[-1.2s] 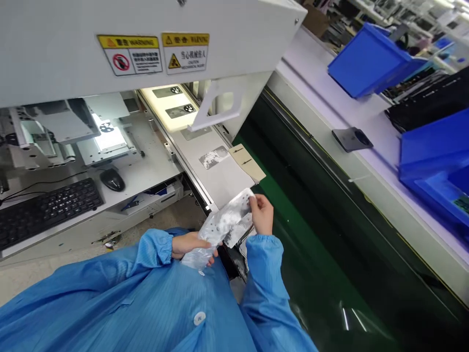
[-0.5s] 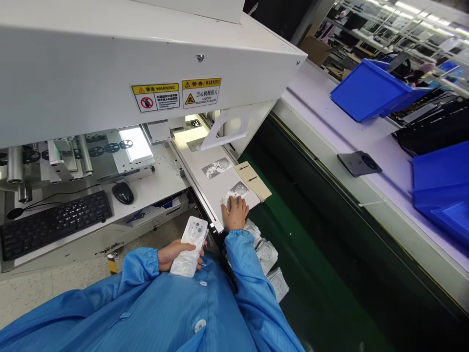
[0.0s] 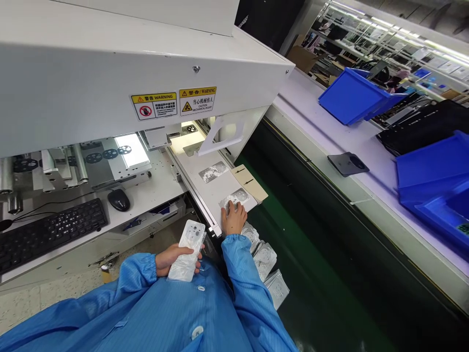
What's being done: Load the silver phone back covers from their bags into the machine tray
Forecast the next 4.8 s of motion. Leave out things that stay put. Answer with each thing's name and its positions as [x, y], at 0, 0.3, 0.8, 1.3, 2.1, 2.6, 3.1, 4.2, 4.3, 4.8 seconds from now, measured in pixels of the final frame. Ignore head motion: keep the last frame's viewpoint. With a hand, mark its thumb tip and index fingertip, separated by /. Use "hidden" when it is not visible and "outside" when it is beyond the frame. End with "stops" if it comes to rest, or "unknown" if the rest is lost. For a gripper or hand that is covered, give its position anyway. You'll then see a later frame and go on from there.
silver phone back cover: [235, 198] [231, 194] [230, 193] [217, 180] stops
silver phone back cover: [188, 249] [188, 251] [192, 254] [243, 253] [241, 252] [245, 248] [245, 248] [245, 248] [245, 248] hidden
clear plastic bag: [186, 255] [186, 257] [190, 261] [209, 285] [218, 280] outside hidden hidden hidden hidden
silver phone back cover: hidden hidden hidden hidden hidden hidden [274, 299] [260, 318] [258, 311] [234, 207]
clear plastic bag: hidden hidden hidden hidden hidden [281, 301] [277, 303] [263, 322] [260, 314] [193, 258]
left hand: [196, 250]/[203, 246] [197, 252]/[204, 247] [201, 258]/[209, 252] [220, 290]/[222, 286] [230, 284]/[223, 282] [266, 328]/[268, 314] [288, 288]/[291, 290] [280, 307]/[281, 314] [268, 311]/[271, 320] [202, 257]/[211, 254]
right hand: [224, 208]/[230, 201] [223, 207]/[230, 200] [221, 209]/[225, 201] [269, 250]/[263, 248] [262, 241]/[260, 239] outside outside [288, 328]/[278, 324] [288, 310]/[282, 304] [249, 200]/[249, 199]

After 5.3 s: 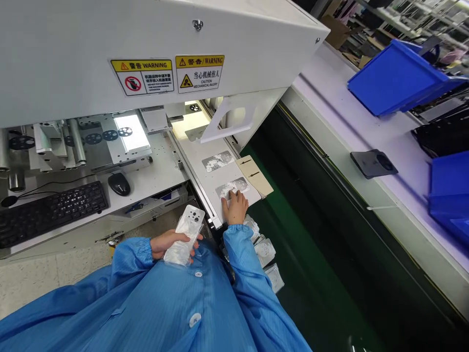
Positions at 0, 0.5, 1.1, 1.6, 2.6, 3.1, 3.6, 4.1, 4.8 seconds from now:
silver phone back cover: [232, 188] [236, 190] [233, 185] [226, 177] stops
silver phone back cover: [185, 234] [185, 232] [187, 234] [212, 246] [242, 234] stops
clear plastic bag: [183, 240] [181, 238] [183, 241] [205, 264] outside hidden hidden hidden hidden
silver phone back cover: hidden hidden hidden hidden hidden hidden hidden [266, 298] [234, 304]
clear plastic bag: hidden hidden hidden hidden hidden hidden hidden [263, 300] [229, 304]
left hand: [191, 239]/[201, 236] [190, 236]/[200, 235] [192, 241]/[202, 239] [213, 268]/[219, 268] [274, 307]/[277, 299] [291, 282]/[296, 284] [269, 276]/[267, 269] [267, 284]/[266, 280] [257, 283]/[256, 263]
right hand: [224, 199]/[230, 192] [229, 202]/[235, 194] [222, 199]/[226, 191] [242, 231]/[240, 231] [242, 327]/[237, 344] [271, 346]/[267, 345] unknown

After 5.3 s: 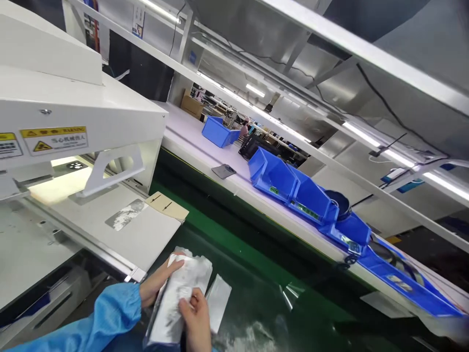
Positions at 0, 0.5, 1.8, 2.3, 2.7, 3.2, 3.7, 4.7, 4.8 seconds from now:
silver phone back cover: [176, 298] [143, 318] [146, 223] stops
silver phone back cover: hidden hidden [69, 339] [130, 308] [173, 270] [178, 266] stops
clear plastic bag: [174, 304] [134, 336] [60, 350] [116, 327] [126, 332] [160, 342] hidden hidden hidden
silver phone back cover: hidden hidden hidden hidden hidden hidden hidden [168, 300] [163, 309]
clear plastic bag: hidden hidden hidden hidden hidden hidden hidden [163, 309] [159, 318]
left hand: [185, 259]/[186, 255] [154, 318]/[165, 330] [76, 325]/[97, 299] [132, 317]/[149, 299] [135, 329]/[147, 315] [181, 321]/[186, 305] [226, 292]/[230, 283] [175, 270]/[182, 259] [177, 271]/[181, 263]
right hand: [181, 307]/[186, 292] [169, 278]/[170, 280] [139, 238]/[147, 228] [144, 263]/[143, 271] [181, 246]/[182, 249] [178, 311]/[176, 310] unknown

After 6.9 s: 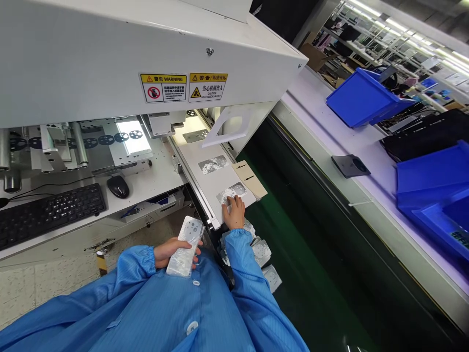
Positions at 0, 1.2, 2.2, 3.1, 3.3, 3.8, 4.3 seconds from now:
silver phone back cover: [185, 245] [232, 265] [236, 241] hidden hidden [260, 243] hidden
clear plastic bag: [184, 250] [214, 281] [218, 262] outside hidden hidden hidden
silver phone back cover: hidden hidden hidden [263, 286] [286, 280] [230, 286] [224, 246]
clear plastic bag: hidden hidden hidden [275, 295] [301, 291] [241, 291] [217, 259]
left hand: [194, 246]/[202, 243] [224, 288]/[229, 288] [229, 267]/[224, 263] [286, 292]/[289, 285] [305, 290]/[304, 285] [262, 282]/[261, 282] [222, 257]/[230, 267]
right hand: [224, 205]/[228, 197] [255, 249]/[250, 251] [255, 231]/[254, 230] [258, 344]/outside [286, 347]/[280, 348] [254, 296]/[246, 299] [242, 229]/[240, 232]

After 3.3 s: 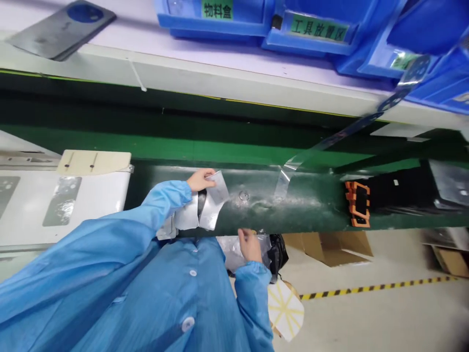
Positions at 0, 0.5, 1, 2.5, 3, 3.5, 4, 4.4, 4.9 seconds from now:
silver phone back cover: [217, 189] [162, 266] [123, 253] [115, 189] [96, 190] [71, 198] stops
silver phone back cover: hidden hidden hidden [74, 282] [84, 274] [162, 210] [159, 205] stops
clear plastic bag: [217, 192] [134, 287] [55, 324] [26, 334] [37, 334] [75, 315] [175, 260] [237, 253] hidden
left hand: [217, 189]/[216, 184] [136, 263]/[155, 249] [47, 324]/[85, 304] [1, 343]/[51, 303] [14, 339]/[59, 304] [63, 315]/[95, 288] [173, 248]/[175, 248] [214, 206]/[219, 195] [212, 175]/[207, 170]
right hand: [237, 230]/[238, 232] [146, 276]/[153, 277] [30, 276]/[55, 267] [72, 220]/[76, 207] [36, 238]/[48, 225] [146, 191]/[149, 190] [180, 253]/[186, 251] [232, 246]/[233, 247] [214, 211]/[221, 208]

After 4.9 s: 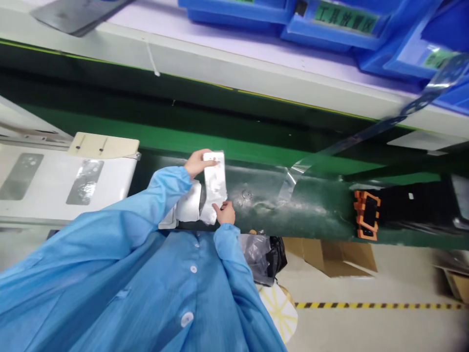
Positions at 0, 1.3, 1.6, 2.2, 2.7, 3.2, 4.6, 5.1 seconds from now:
silver phone back cover: [215, 178] [99, 283] [47, 258] [147, 209] [81, 248] hidden hidden hidden
silver phone back cover: hidden hidden hidden [82, 265] [102, 188] [99, 180] [86, 183] [86, 183]
clear plastic bag: [215, 182] [95, 299] [55, 305] [59, 290] [42, 303] [47, 297] hidden hidden
bagged silver phone covers: hidden hidden hidden hidden hidden hidden [206, 204] [219, 190]
left hand: [217, 168]/[213, 162] [100, 288]/[129, 274] [59, 284]/[80, 271] [60, 275]/[82, 260] [45, 286]/[70, 270] [44, 287]/[71, 266] [198, 216]/[202, 208] [219, 186]/[221, 179]
right hand: [216, 205]/[223, 204] [100, 254]/[113, 243] [44, 227]/[61, 220] [151, 193]/[155, 183] [75, 175]/[88, 171] [83, 207]/[84, 194] unknown

